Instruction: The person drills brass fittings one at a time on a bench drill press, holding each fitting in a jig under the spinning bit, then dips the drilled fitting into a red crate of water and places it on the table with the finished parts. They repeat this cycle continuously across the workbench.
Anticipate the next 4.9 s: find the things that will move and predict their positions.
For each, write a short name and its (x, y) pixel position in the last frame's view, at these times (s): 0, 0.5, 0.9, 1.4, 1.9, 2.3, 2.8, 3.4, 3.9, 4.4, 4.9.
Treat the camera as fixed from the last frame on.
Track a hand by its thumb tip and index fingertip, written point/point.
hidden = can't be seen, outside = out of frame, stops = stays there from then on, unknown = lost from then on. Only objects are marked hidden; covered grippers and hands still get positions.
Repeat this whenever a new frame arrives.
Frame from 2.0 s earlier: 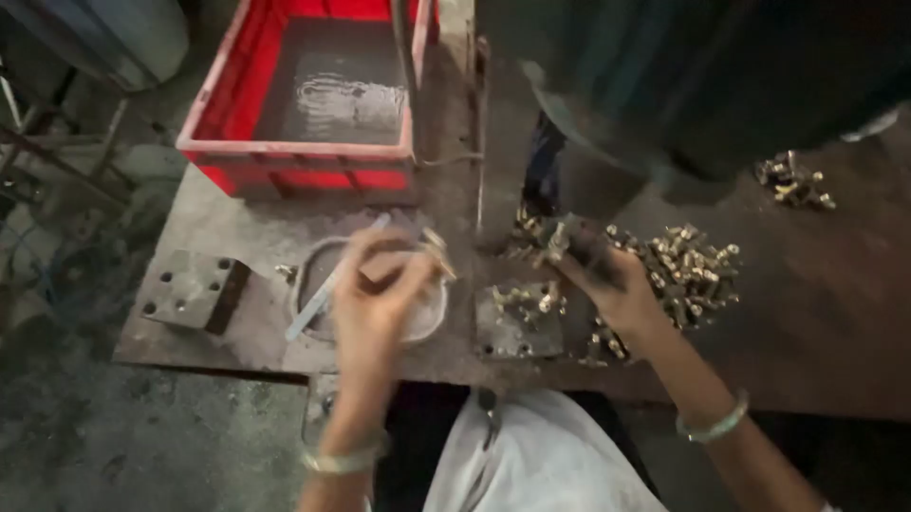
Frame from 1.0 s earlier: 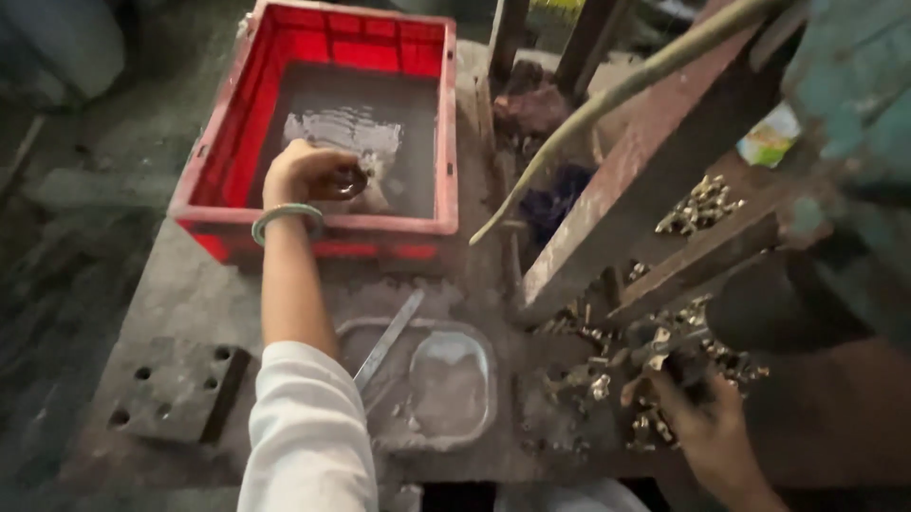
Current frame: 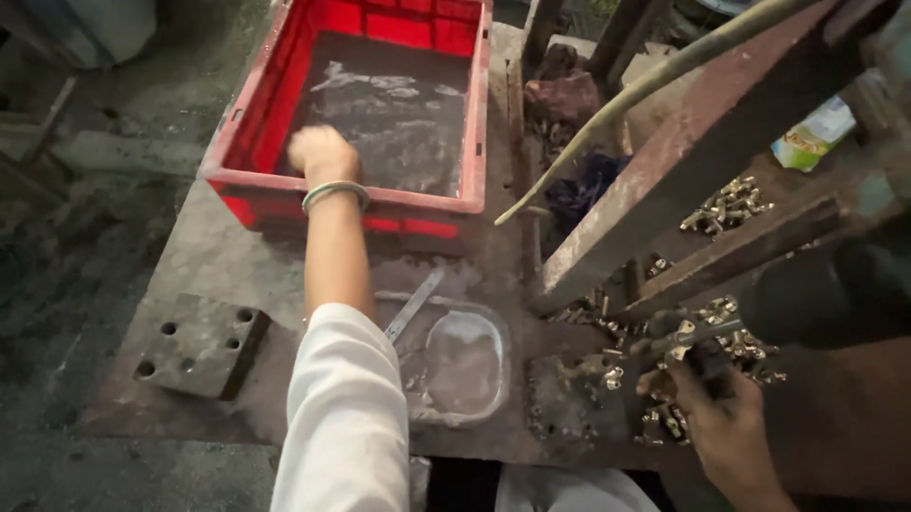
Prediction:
dark hand-held jig: (710, 367) (706, 359) (703, 360) (710, 357) (692, 358) (689, 361) (694, 368) (706, 383) (704, 375) (702, 379) (711, 384)
brass valve fitting: hidden hidden (372, 155) (379, 150) (352, 132) (35, 312) (240, 379) outside (225, 442) (209, 359) (209, 359)
brass valve fitting: (682, 346) (677, 342) (675, 341) (683, 341) (664, 335) (661, 335) (661, 345) (676, 359) (672, 353) (670, 355) (681, 357)
left hand: (329, 145)/(322, 138) (334, 144)/(321, 131) (372, 157)/(362, 161) (374, 134)/(373, 142) (350, 117)/(351, 128) outside/(8, 329) (255, 403)/(230, 402) outside (194, 387)/(198, 371) (474, 458)/(474, 446) (613, 439)/(610, 406)
right hand: (678, 385)/(667, 360) (670, 363)/(657, 350) (676, 373)/(673, 377) (678, 383)/(672, 368) (660, 364)/(655, 360) (662, 368)/(653, 349) (670, 376)/(658, 353) (678, 389)/(668, 362) (676, 378)/(668, 355) (671, 381)/(658, 360) (683, 381)/(667, 359)

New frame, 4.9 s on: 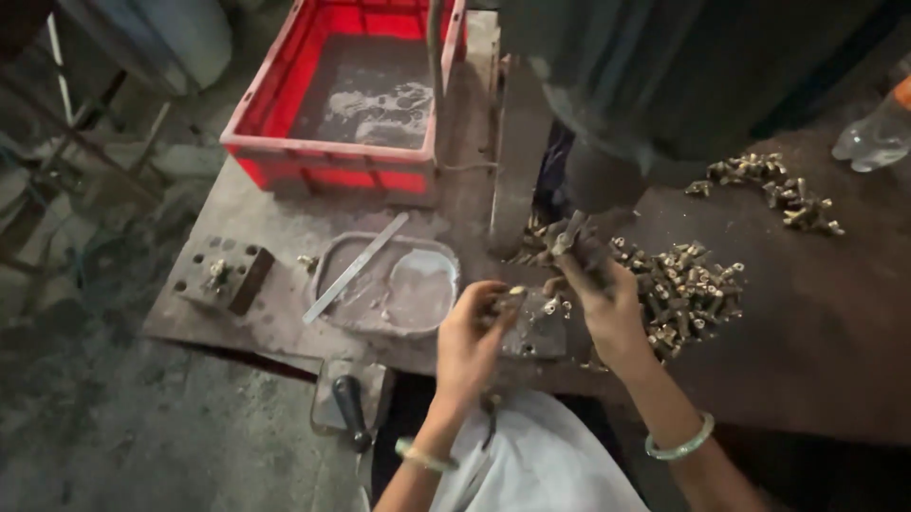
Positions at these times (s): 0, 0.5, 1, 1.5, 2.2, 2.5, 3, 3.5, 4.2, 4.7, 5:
dark hand-held jig: (591, 263) (586, 259) (591, 321) (677, 309) (699, 201) (694, 196) (636, 309) (578, 337) (500, 364) (587, 340) (537, 368)
brass valve fitting: (216, 274) (216, 274) (216, 274) (216, 274) (216, 274) (216, 274) (216, 274) (222, 274) (451, 330) (565, 327) (519, 343)
brass valve fitting: (564, 242) (553, 247) (517, 309) (354, 71) hidden hidden hidden hidden hidden hidden hidden
left hand: (512, 318)/(507, 289) (527, 264)/(503, 216) (524, 305)/(527, 285) (406, 277)/(407, 247) (497, 394)/(495, 374) (510, 403)/(510, 382) (543, 381)/(536, 342) (228, 299)/(233, 277) (435, 345)/(435, 331) (414, 306)/(418, 294) (426, 302)/(433, 296)
right hand: (563, 261)/(555, 246) (564, 270)/(556, 253) (578, 337)/(584, 327) (655, 322)/(666, 317) (671, 232)/(701, 206) (674, 239)/(689, 214) (600, 332)/(607, 311) (556, 365)/(558, 337) (491, 381)/(475, 366) (571, 332)/(562, 331) (540, 346)/(526, 339)

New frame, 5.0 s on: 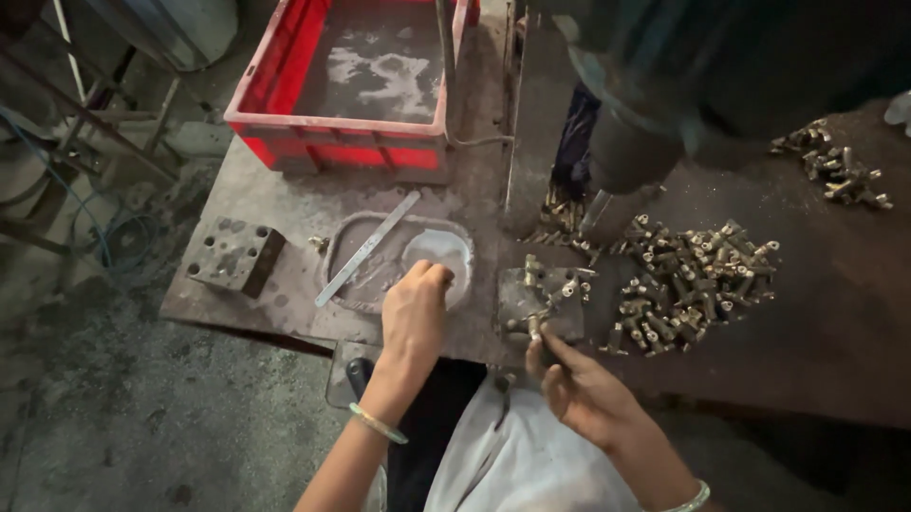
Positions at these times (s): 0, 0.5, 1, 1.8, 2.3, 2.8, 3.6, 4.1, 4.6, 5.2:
dark hand-held jig: (555, 356) (533, 311) (540, 310) (522, 298) (604, 259) (608, 257) (607, 257) (612, 253) stops
brass valve fitting: (535, 327) (508, 307) (511, 302) (498, 294) (589, 230) (588, 229) (582, 233) (587, 230) stops
slim brass plug pin: (532, 269) (532, 269) (532, 269) (532, 269) (532, 269) (532, 269) (532, 269) hidden hidden (519, 304)
left hand: (439, 287)/(447, 281) (447, 291)/(452, 281) (441, 283)/(446, 275) (483, 296)/(484, 281) (568, 263)/(560, 216) (515, 232)/(505, 184) (558, 337)/(571, 304) (552, 281)/(532, 269) (544, 289)/(537, 272) (523, 311)/(515, 288)
right hand: (558, 332)/(543, 326) (516, 321)/(503, 314) (521, 321)/(524, 307) (505, 317)/(509, 303) (584, 257)/(576, 243) (580, 255)/(572, 251) (586, 251)/(578, 241) stops

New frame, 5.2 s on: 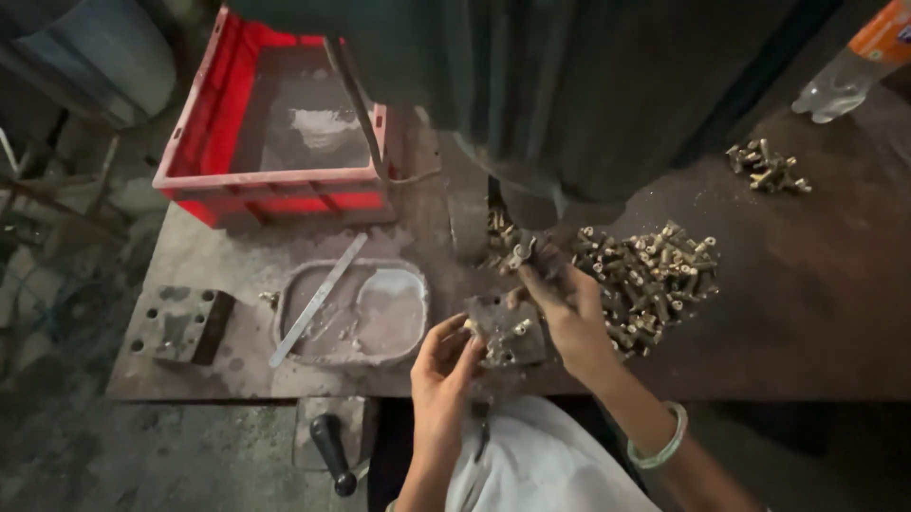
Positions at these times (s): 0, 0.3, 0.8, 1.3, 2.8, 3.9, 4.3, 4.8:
dark hand-held jig: (551, 272) (550, 270) (551, 273) (549, 273) (551, 369) (499, 239) (499, 230) (493, 249)
brass valve fitting: (521, 255) (519, 254) (523, 254) (521, 253) (496, 353) hidden hidden hidden
brass valve fitting: (521, 329) (521, 329) (521, 329) (521, 329) (521, 329) (522, 251) (525, 245) (533, 246)
slim brass plug pin: (475, 330) (473, 338) (476, 350) (475, 341) (490, 301) stops
left hand: (475, 341)/(466, 316) (476, 351)/(464, 326) (476, 359)/(467, 332) (474, 351)/(461, 325) (498, 372)/(493, 363) (484, 346)/(459, 307) (565, 394)/(572, 351) (630, 288)/(642, 274)
right hand: (524, 271)/(513, 262) (526, 265)/(512, 254) (520, 274)/(511, 269) (526, 271)/(513, 266) (536, 395)/(549, 375) (483, 242)/(484, 246) (488, 229)/(490, 262) (478, 245)/(484, 252)

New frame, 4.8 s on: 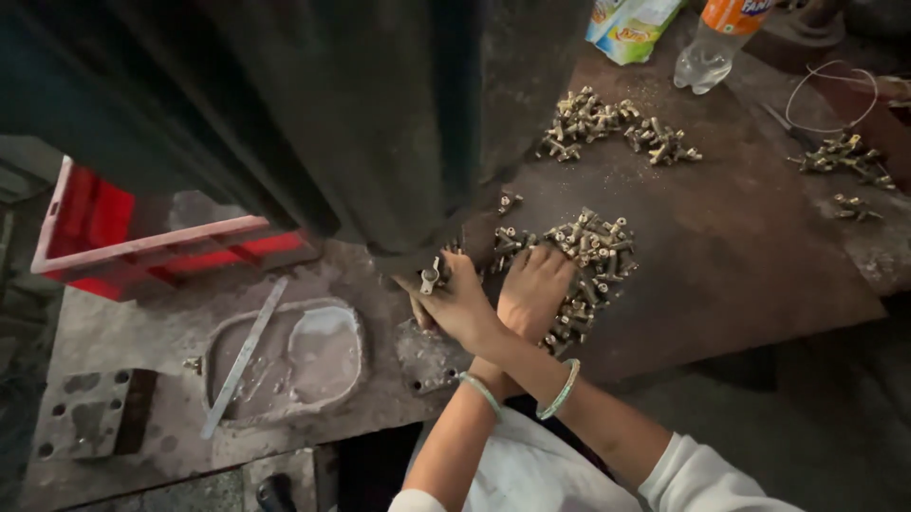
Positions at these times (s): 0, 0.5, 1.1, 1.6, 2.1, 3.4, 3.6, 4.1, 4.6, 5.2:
dark hand-held jig: (413, 279) (400, 292) (407, 284) (401, 281) (414, 269) (420, 265) (416, 273) (416, 263) (418, 268) (502, 370)
brass valve fitting: (433, 276) (428, 272) (437, 270) (426, 278) (429, 287) (428, 284) (429, 287) (428, 279) (417, 279) (249, 224)
brass valve fitting: hidden (488, 378) (446, 345) (436, 361) stops
slim brass plug pin: (422, 329) (422, 329) (422, 329) (422, 329) (422, 329) (422, 329) (419, 336) (407, 358) (416, 343) (425, 325)
left hand: (561, 288)/(570, 272) (491, 397)/(500, 378) (456, 368)/(436, 326) (506, 385)/(503, 365) (341, 380)/(346, 368) (439, 386)/(423, 385) (420, 347)/(405, 335) (407, 375)/(394, 346) (398, 323)/(381, 287) (433, 455)/(438, 437)
right hand: (396, 278)/(405, 283) (401, 304)/(428, 311) (406, 298)/(439, 306) (396, 303)/(424, 313) (405, 278)/(409, 283) (407, 276)/(410, 283) (404, 275)/(416, 293) (404, 271)/(405, 280) (421, 293)/(419, 274) (516, 419)/(503, 385)

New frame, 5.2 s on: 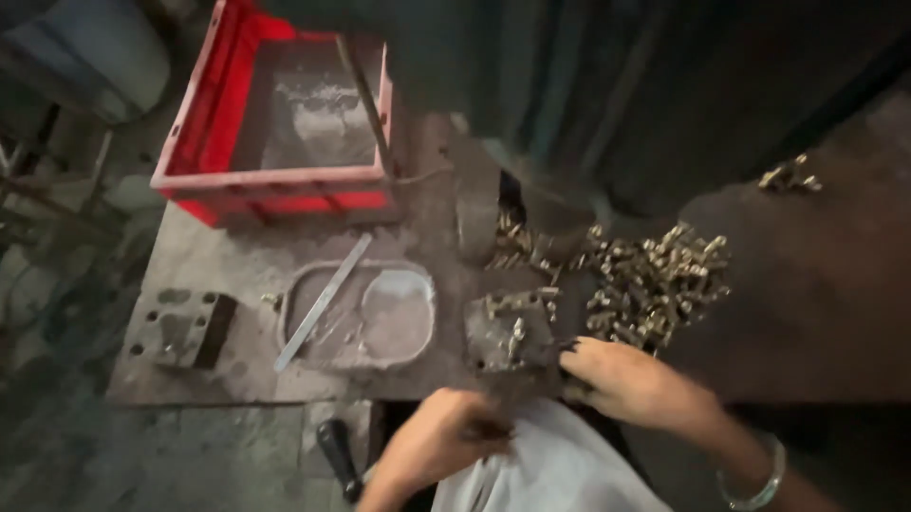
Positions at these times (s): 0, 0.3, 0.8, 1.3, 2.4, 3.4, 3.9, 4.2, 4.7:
dark hand-held jig: (569, 358) (535, 320) (512, 257) (515, 236) (501, 251) (505, 254) (504, 252) (505, 248) (514, 247)
brass valve fitting: (390, 162) (307, 116) hidden hidden hidden hidden hidden hidden hidden
brass valve fitting: (517, 334) (526, 309) (542, 264) (539, 256) (545, 241) (551, 246) (546, 247) (547, 253) (544, 264)
brass valve fitting: hidden hidden hidden hidden (593, 338) (539, 349) (521, 331) stops
left hand: (495, 428)/(502, 411) (437, 318)/(439, 292) (526, 313)/(491, 270) (605, 378)/(608, 321) (578, 363)/(586, 327) (540, 357)/(532, 322) (582, 343)/(582, 336) (576, 383)/(587, 346) (413, 352)/(417, 330)
right hand: (577, 410)/(568, 374) (547, 346)/(545, 340) (501, 283)/(498, 254) (512, 237)/(514, 255) (499, 262)/(521, 275) (501, 265)/(524, 283) (499, 269)/(526, 287) (485, 282)/(497, 293) (500, 252)/(504, 271)

